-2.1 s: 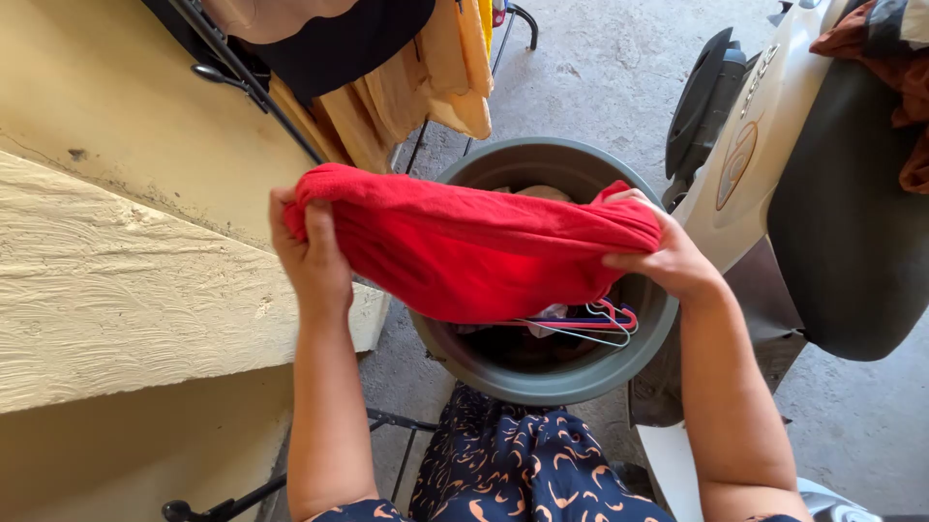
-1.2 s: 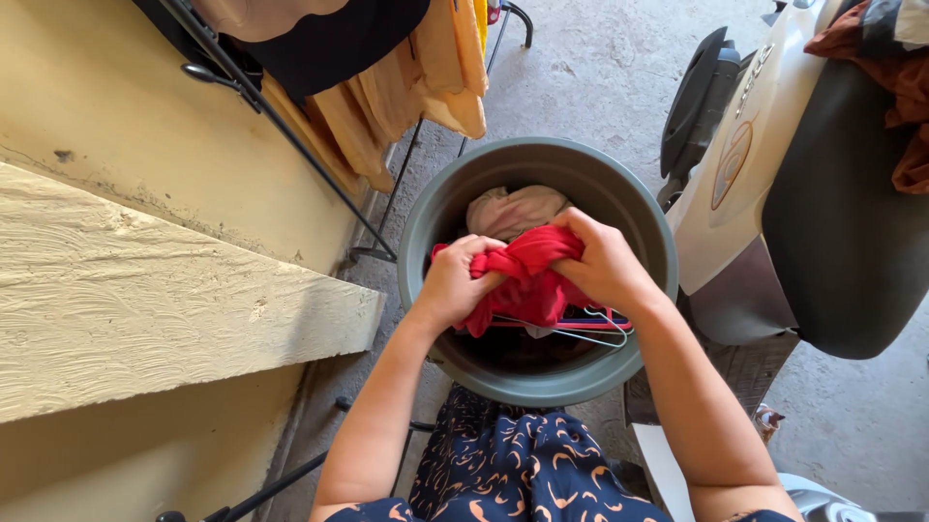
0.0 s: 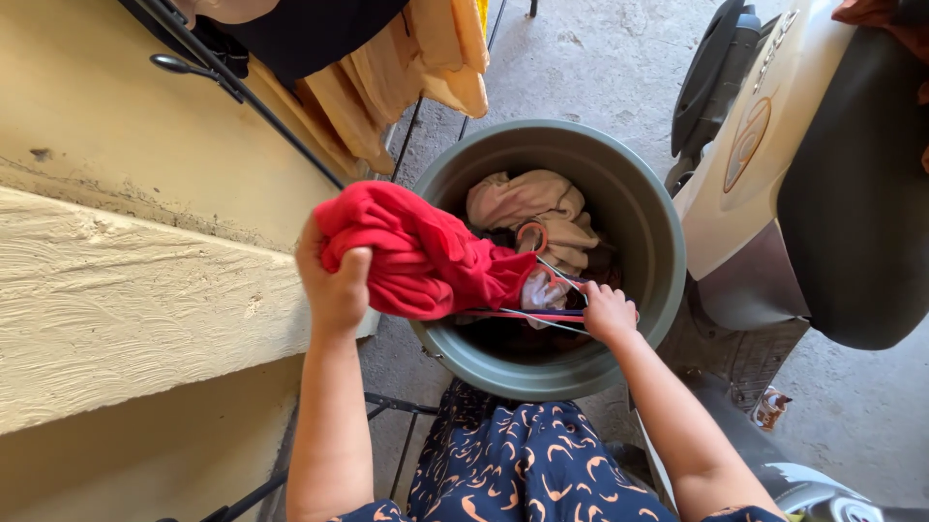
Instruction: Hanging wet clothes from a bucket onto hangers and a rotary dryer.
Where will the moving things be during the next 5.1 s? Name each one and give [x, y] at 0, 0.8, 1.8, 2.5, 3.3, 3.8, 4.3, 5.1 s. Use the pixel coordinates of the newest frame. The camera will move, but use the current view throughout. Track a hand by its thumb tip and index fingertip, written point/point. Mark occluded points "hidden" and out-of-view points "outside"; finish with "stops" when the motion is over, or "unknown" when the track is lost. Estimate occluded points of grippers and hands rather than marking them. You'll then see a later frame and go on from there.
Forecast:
red garment: [414, 254] [435, 257] [446, 244] [499, 248] [532, 270] [532, 271] [559, 222] [500, 255]
mint green wire hanger: [549, 302] [544, 268] [561, 206] [454, 223] [495, 180] [483, 200] [461, 268] [474, 176]
left hand: [356, 244]/[354, 210] [407, 237]/[403, 212] [413, 240]/[411, 211] [498, 231]/[498, 210] [497, 231]/[509, 197] [525, 262]/[500, 217] [529, 310]/[489, 306] [469, 233]/[415, 206]
right hand: [589, 311]/[586, 290] [590, 274]/[597, 270] [653, 234]/[651, 226] [585, 265]/[577, 266] [538, 283]/[548, 298] [541, 283]/[533, 287] [630, 217]/[597, 226] [558, 287]/[549, 275]

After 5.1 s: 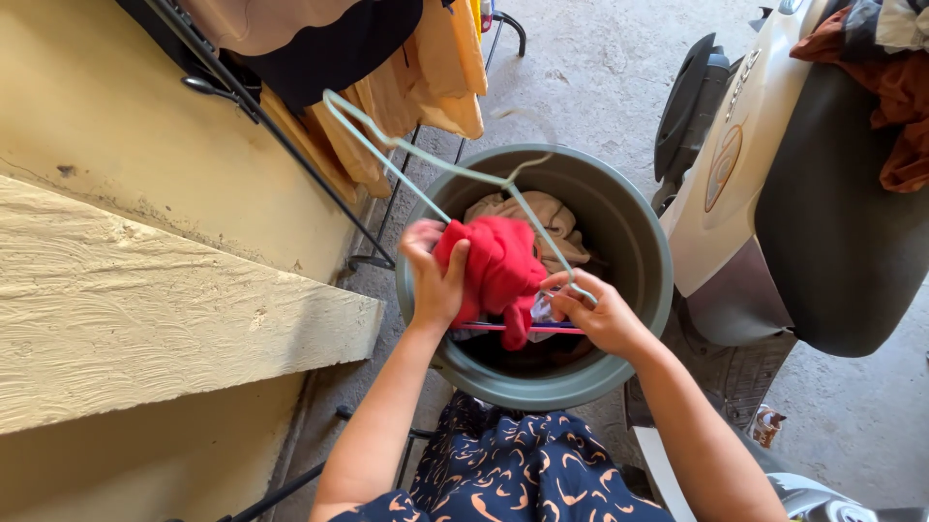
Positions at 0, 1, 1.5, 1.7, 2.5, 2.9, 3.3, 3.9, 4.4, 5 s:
red garment: [496, 268] [463, 224] [489, 202] [499, 240] [485, 229] [497, 256] [489, 266] [487, 264] [501, 268] [489, 261]
mint green wire hanger: [472, 196] [510, 172] [554, 142] [525, 158] [510, 160] [495, 167] [490, 168] [511, 186] [521, 188] [514, 183]
left hand: [466, 247]/[416, 223] [400, 170]/[365, 161] [526, 274]/[521, 270] [497, 250]/[497, 252] [543, 300]/[545, 290] [503, 252]/[484, 247] [494, 252]/[506, 257] [327, 185]/[339, 190] [400, 204]/[415, 222] [383, 194]/[394, 210]
right hand: [553, 302]/[544, 291] [589, 277]/[583, 281] [599, 258]/[579, 269] [592, 260]/[573, 263] [587, 254]/[575, 273] [593, 259]/[593, 284] [574, 288]/[577, 262] [607, 292]/[615, 271] [612, 289]/[635, 283] [610, 286]/[638, 284]

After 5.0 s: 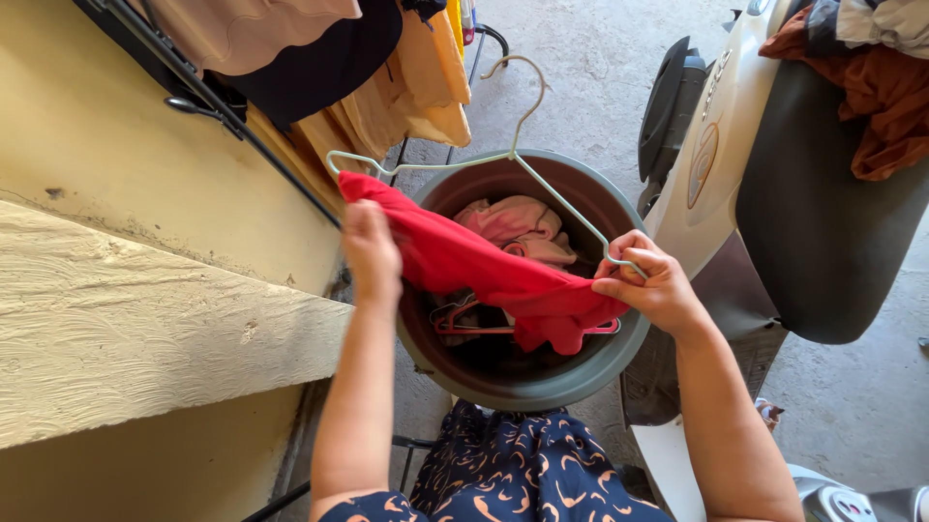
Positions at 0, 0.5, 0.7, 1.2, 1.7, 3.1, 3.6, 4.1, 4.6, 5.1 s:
red garment: [479, 265] [456, 251] [453, 246] [465, 270] [442, 273] [363, 234] [357, 256] [344, 289] [386, 312] [351, 375]
mint green wire hanger: [501, 188] [493, 167] [489, 160] [482, 171] [433, 192] [378, 111] [333, 125] [312, 177] [334, 234] [316, 258]
left hand: [373, 202]/[384, 218] [569, 309]/[550, 290] [583, 332]/[580, 322] [366, 210]/[358, 206] [271, 246]/[245, 238] [435, 309]/[407, 297] [496, 348]/[473, 328] [509, 319]/[511, 297] [204, 362]/[166, 360] [89, 518]/[88, 485]
right hand: [598, 287]/[625, 284] [608, 248]/[595, 263] [607, 245]/[593, 264] [612, 243]/[598, 260] [595, 239]/[602, 247] [542, 169]/[568, 188] [513, 182]/[535, 201] [486, 206]/[510, 233] [484, 218]/[482, 242] [459, 228]/[446, 246]

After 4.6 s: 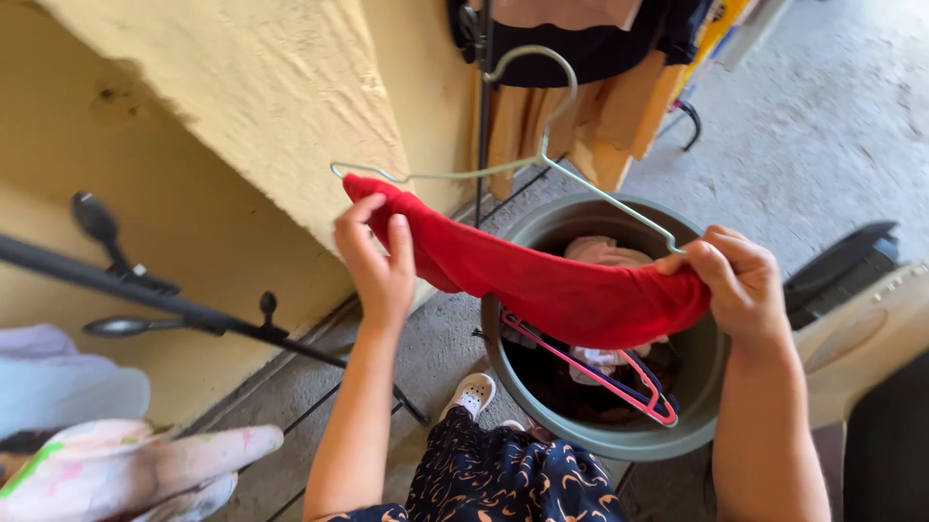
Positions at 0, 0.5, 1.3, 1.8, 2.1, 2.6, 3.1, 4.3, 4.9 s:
red garment: [530, 276] [477, 306] [302, 350] [104, 339] [38, 320] [77, 276] [44, 288] [143, 255] [143, 255]
mint green wire hanger: [534, 188] [513, 197] [219, 207] outside outside outside outside [85, 171] hidden
left hand: [399, 219]/[379, 199] [266, 276]/[272, 253] [122, 391]/[37, 391] outside outside outside outside [473, 292]/[432, 241] [549, 209]/[537, 172]
right hand: [695, 245]/[674, 264] [681, 237]/[655, 246] [449, 321]/[426, 332] [134, 395]/[133, 386] [15, 356]/[2, 353] [78, 280]/[53, 265] [77, 319]/[62, 262] [603, 240]/[577, 223] [691, 207]/[681, 198]

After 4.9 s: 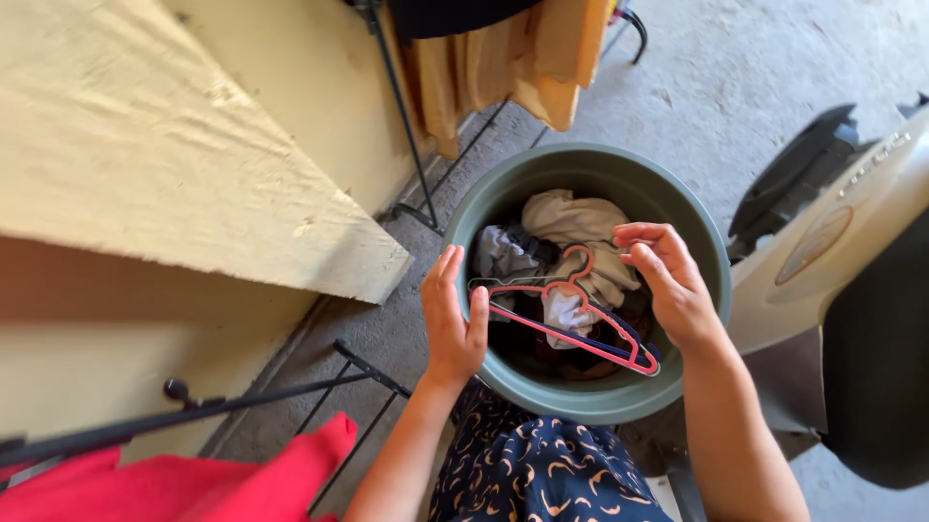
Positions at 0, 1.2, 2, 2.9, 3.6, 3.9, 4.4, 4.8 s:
white garment with plaid trim: [581, 232] [596, 224] [659, 163] [640, 222] [662, 226] [661, 230] [628, 234] [626, 196]
left hand: [480, 289]/[455, 249] [549, 232]/[544, 214] [610, 162]/[602, 180] [605, 218]/[602, 198] [626, 220]/[598, 200] [595, 281]/[602, 246] [608, 240]/[604, 226] [540, 199]/[542, 192]
right hand: [637, 247]/[625, 234] [619, 300]/[629, 286] [627, 312]/[620, 290] [690, 217]/[685, 203] [707, 195]/[681, 191] [741, 192]/[715, 185] [627, 268]/[640, 219] [681, 227]/[680, 202]

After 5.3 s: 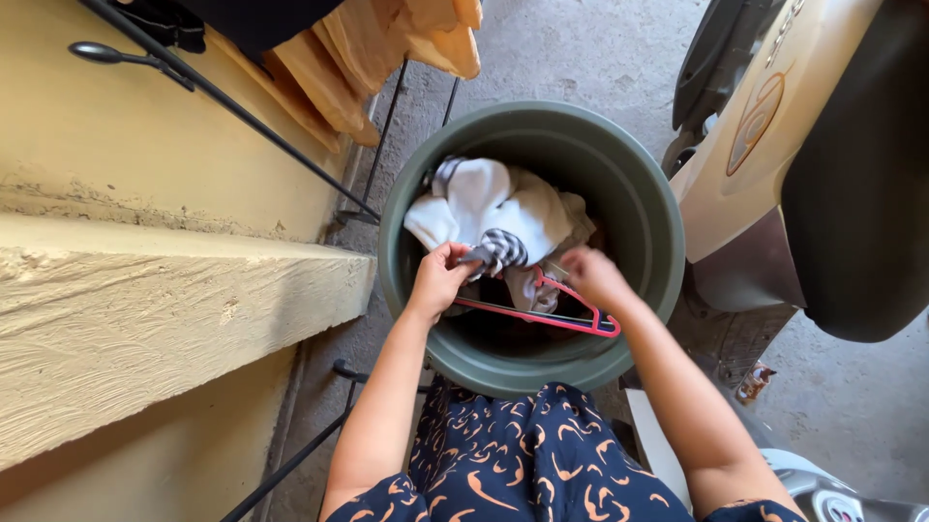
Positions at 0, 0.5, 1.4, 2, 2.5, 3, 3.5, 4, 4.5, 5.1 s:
white garment with plaid trim: [493, 218] [503, 209] [489, 203] [485, 221] [497, 251] [516, 248] [510, 248] [497, 264] [487, 265] [478, 269]
pink plastic hanger: [537, 302] [520, 296] [609, 253] [523, 151] [579, 128] [640, 141] [689, 173] [801, 196] [535, 214] [531, 245]
left hand: [480, 266]/[475, 257] [450, 214]/[459, 223] [402, 191]/[422, 207] [437, 212]/[460, 216] [434, 227]/[415, 231] [453, 223]/[459, 228] [460, 203]/[469, 217] [481, 220]/[487, 237] [448, 206]/[463, 220] [404, 196]/[425, 198]
right hand: [569, 280]/[565, 262] [571, 306]/[562, 289] [682, 263]/[677, 265] [502, 259]/[537, 241] [587, 229]/[602, 220] [636, 208]/[621, 224] [644, 230]/[650, 219] [701, 214]/[715, 208] [573, 236]/[563, 236] [574, 242]/[567, 238]

